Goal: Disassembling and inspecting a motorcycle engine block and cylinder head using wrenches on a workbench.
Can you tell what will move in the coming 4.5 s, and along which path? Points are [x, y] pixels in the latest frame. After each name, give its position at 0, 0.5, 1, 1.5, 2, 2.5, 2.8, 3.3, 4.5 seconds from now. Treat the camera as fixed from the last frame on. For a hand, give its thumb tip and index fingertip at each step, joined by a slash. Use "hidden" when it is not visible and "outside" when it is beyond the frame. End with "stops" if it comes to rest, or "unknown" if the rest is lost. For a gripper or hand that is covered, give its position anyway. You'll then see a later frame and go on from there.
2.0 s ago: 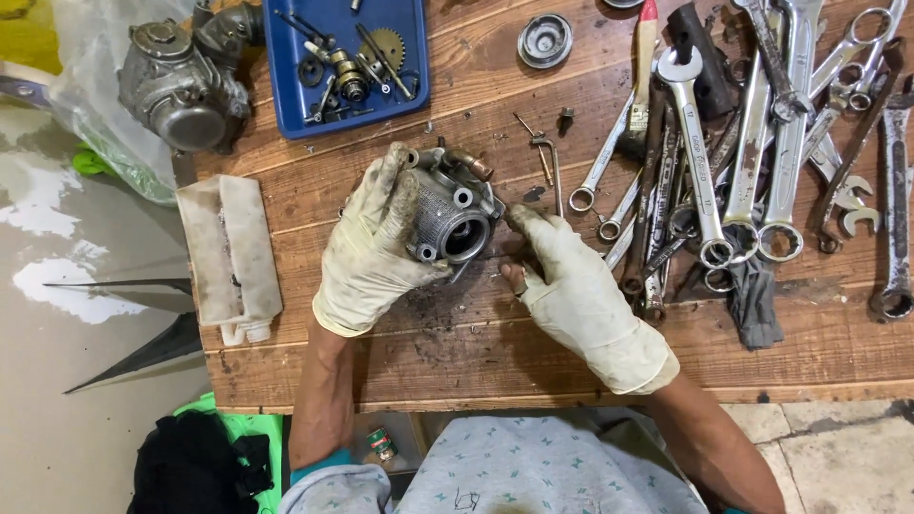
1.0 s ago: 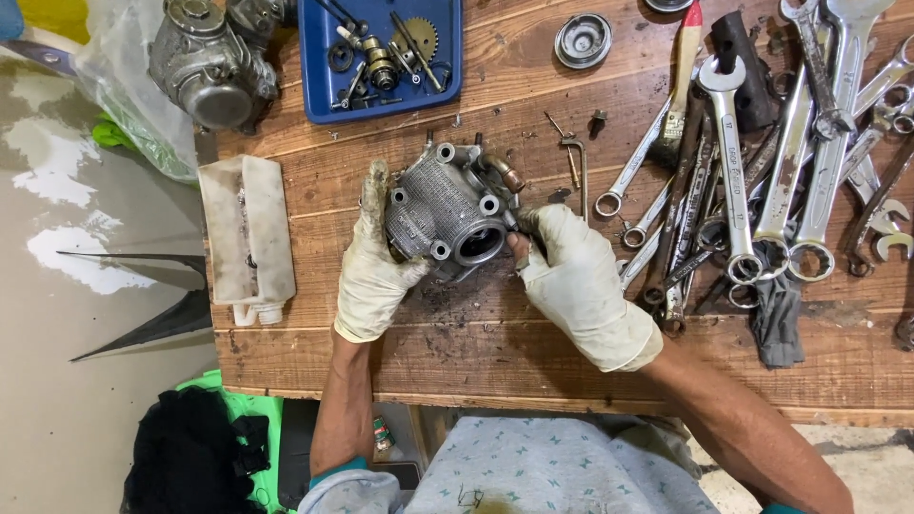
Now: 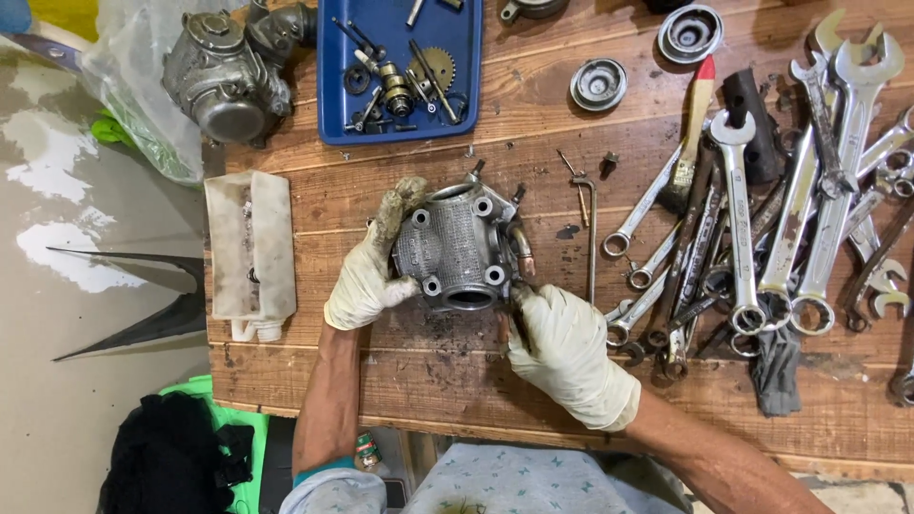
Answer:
finned metal cylinder head: [457, 246] [447, 241] [446, 238] [442, 234] [440, 235] [441, 232] [441, 230] [436, 233] [447, 245]
left hand: [440, 288]/[406, 189] [392, 259]/[360, 169] [379, 249]/[379, 171] [370, 247]/[394, 176] [355, 246]/[392, 176] [367, 243]/[397, 177] [364, 244]/[394, 176] [359, 247]/[383, 171] [397, 311]/[380, 208]

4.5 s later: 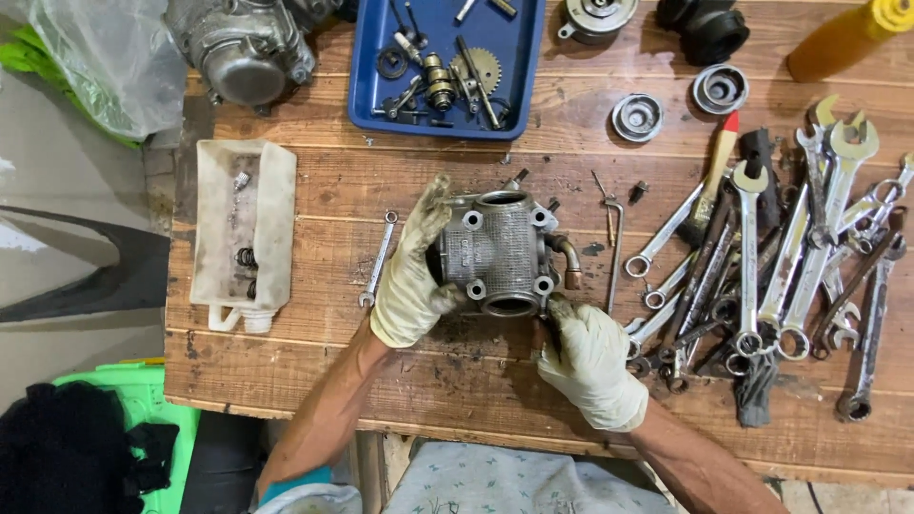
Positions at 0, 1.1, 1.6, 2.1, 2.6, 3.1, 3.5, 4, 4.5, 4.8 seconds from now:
finned metal cylinder head: [500, 253] [506, 252] [492, 219] [488, 207] [491, 209] [503, 247] [502, 255] [504, 255] [482, 254] [487, 252]
left hand: [467, 317]/[451, 209] [517, 301]/[480, 206] [496, 219]/[468, 140] [490, 181]/[464, 116] [489, 181]/[463, 115] [499, 280]/[476, 188] [507, 286]/[477, 195] [493, 195]/[498, 201] [496, 189]/[488, 216] [436, 177]/[444, 157]
right hand: [551, 331]/[551, 308] [547, 327]/[551, 308] [553, 288]/[573, 254] [532, 269]/[547, 184] [509, 272]/[548, 189] [525, 318]/[544, 259] [530, 317]/[549, 260] [527, 304]/[554, 230] [490, 298]/[509, 197] [493, 290]/[517, 186]

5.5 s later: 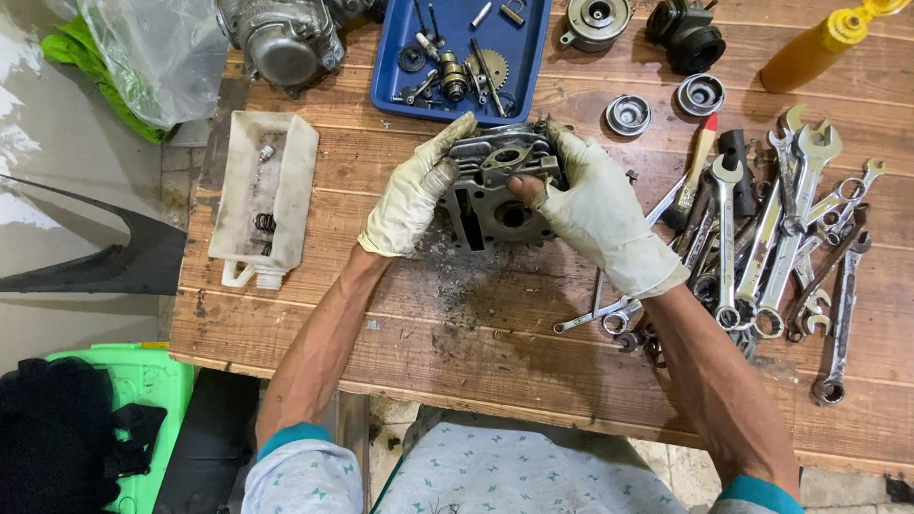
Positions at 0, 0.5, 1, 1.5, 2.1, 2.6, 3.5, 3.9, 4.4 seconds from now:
finned metal cylinder head: [500, 188] [500, 184] [493, 181] [497, 179] [496, 181] [497, 181] [509, 219] [523, 226] [525, 222]
blue plastic parts tray: [460, 51] [460, 51] [460, 51] [460, 51] [460, 51] [460, 51] [455, 49] [455, 77] [457, 75]
short dark steel pin: [511, 14] [511, 14] [511, 14] [511, 14] [511, 14] [511, 14] [511, 14] [511, 14] [512, 76]
left hand: [471, 159]/[476, 117] [443, 156]/[463, 124] [420, 150]/[436, 114] [461, 130]/[462, 98] [464, 132]/[462, 108] [442, 131]/[448, 101] [452, 145]/[456, 122] [436, 168]/[440, 158] [505, 101]/[502, 45]
right hand: [508, 176]/[523, 130] [540, 160]/[541, 132] [507, 209]/[550, 119] [514, 206]/[549, 124] [512, 208]/[535, 131] [489, 207]/[517, 125] [525, 242]/[536, 174] [531, 245]/[567, 172] [538, 245]/[578, 176]

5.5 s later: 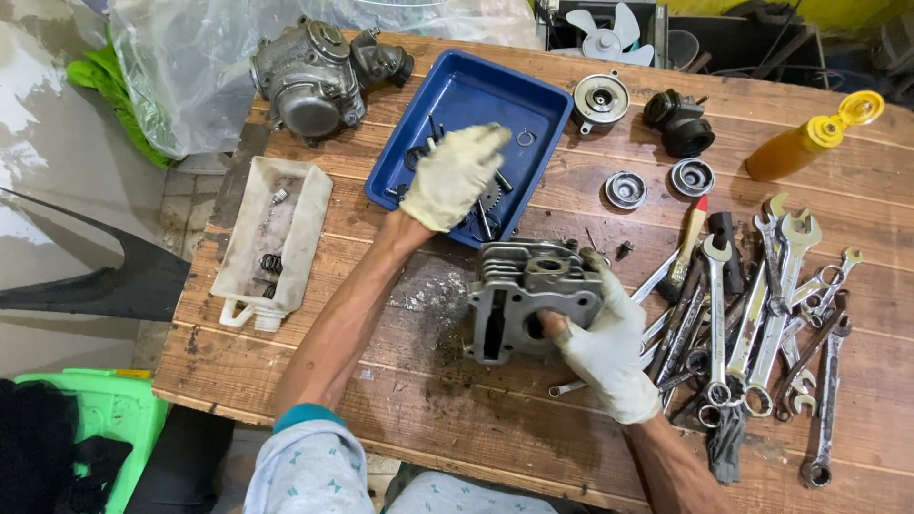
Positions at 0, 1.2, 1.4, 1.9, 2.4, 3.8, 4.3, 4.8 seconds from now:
finned metal cylinder head: [531, 300] [464, 81] [461, 79] [467, 83] stops
blue plastic parts tray: [470, 146] [467, 169] [459, 166] [463, 167] [464, 163] stops
round metal cover with bolt tabs: [600, 101] [600, 101] [600, 101] [600, 101] [600, 101] [538, 112] [539, 103] [539, 103]
round silver valve cap: [624, 190] [624, 190] [624, 190] [624, 190] [624, 190] [624, 190] [620, 177] [533, 165]
left hand: [477, 138]/[483, 113] [433, 144]/[424, 140] [421, 138]/[404, 120] [434, 145]/[416, 115] [423, 142]/[398, 103] [431, 143]/[405, 99] [428, 145]/[412, 114] [423, 145]/[413, 109]
right hand: [528, 308]/[569, 249] [475, 69]/[494, 81] [479, 61]/[498, 73] [490, 73]/[501, 90] [509, 48]/[515, 81] [561, 135]/[550, 111] [597, 163]/[610, 140] [528, 192]/[540, 147]

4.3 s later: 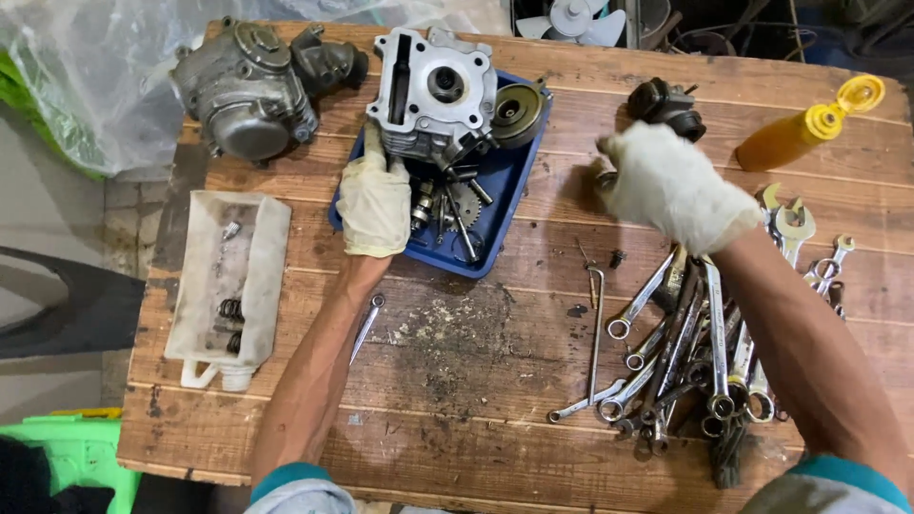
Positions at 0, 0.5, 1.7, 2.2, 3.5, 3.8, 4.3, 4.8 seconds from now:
round silver valve cap: [608, 183] [514, 177] [479, 203] stops
round silver valve cap: [683, 173] [683, 173] [485, 166] stops
black intake manifold: [665, 109] [665, 109] [665, 109] [657, 99] [451, 232] stops
small dark bolt: [615, 258] [615, 258] [615, 258] [615, 258] [615, 245] [599, 238] [499, 192] hidden
left hand: [393, 160]/[371, 125] [388, 161]/[372, 121] [399, 166]/[380, 118] [402, 160]/[385, 114] [388, 147]/[384, 122] [388, 142]/[382, 122] [388, 153]/[380, 122] [360, 155]/[354, 126]
right hand: [586, 179]/[599, 150] [513, 216]/[521, 164] [485, 240]/[495, 190] [628, 132]/[678, 66] [612, 254]/[605, 236] [603, 251]/[586, 246] [501, 202]/[496, 173] [628, 265]/[619, 244]

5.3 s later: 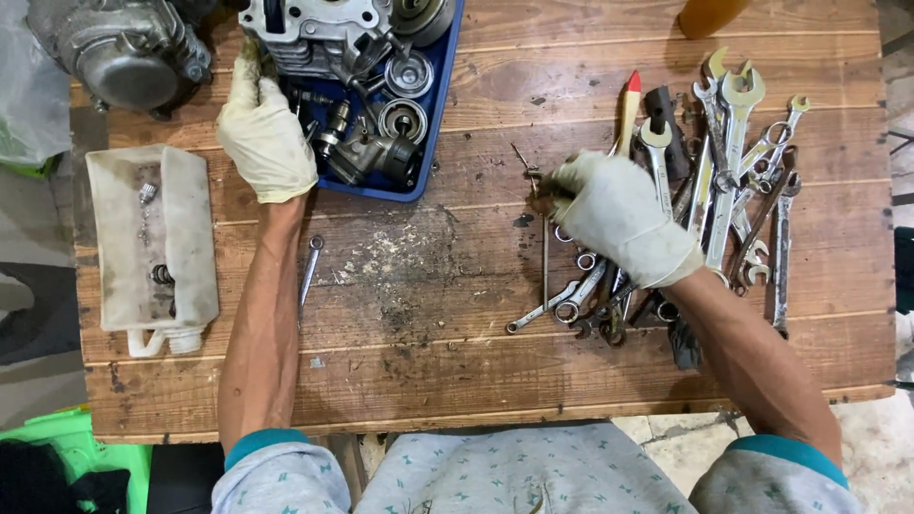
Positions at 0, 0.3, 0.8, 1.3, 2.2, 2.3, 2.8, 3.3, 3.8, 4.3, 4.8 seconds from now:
thin bent wire: [527, 167] [503, 193] hidden hidden hidden hidden hidden hidden hidden hidden hidden
small silver combination wrench: [308, 274] [308, 274] [308, 274] [308, 274] [309, 263] [311, 261] [377, 272] [442, 259] [448, 284] stops
left hand: [260, 81]/[244, 59] [262, 83]/[245, 61] [264, 84]/[247, 60] [254, 86]/[234, 58] [290, 283]/[294, 278] [297, 284]/[301, 280] [365, 299]/[368, 284] [415, 265]/[425, 247] [322, 171]/[267, 166] [120, 78]/outside [35, 14]/[56, 34]
right hand: [536, 206]/[541, 187] [533, 207]/[546, 207] [671, 208]/[684, 201] [538, 219]/[548, 156] [413, 159]/[427, 130] [426, 157]/[445, 104] [412, 281]/[396, 237] [451, 256]/[448, 241] [450, 219]/[454, 201] [414, 112]/[430, 112] [436, 110]/[441, 109]

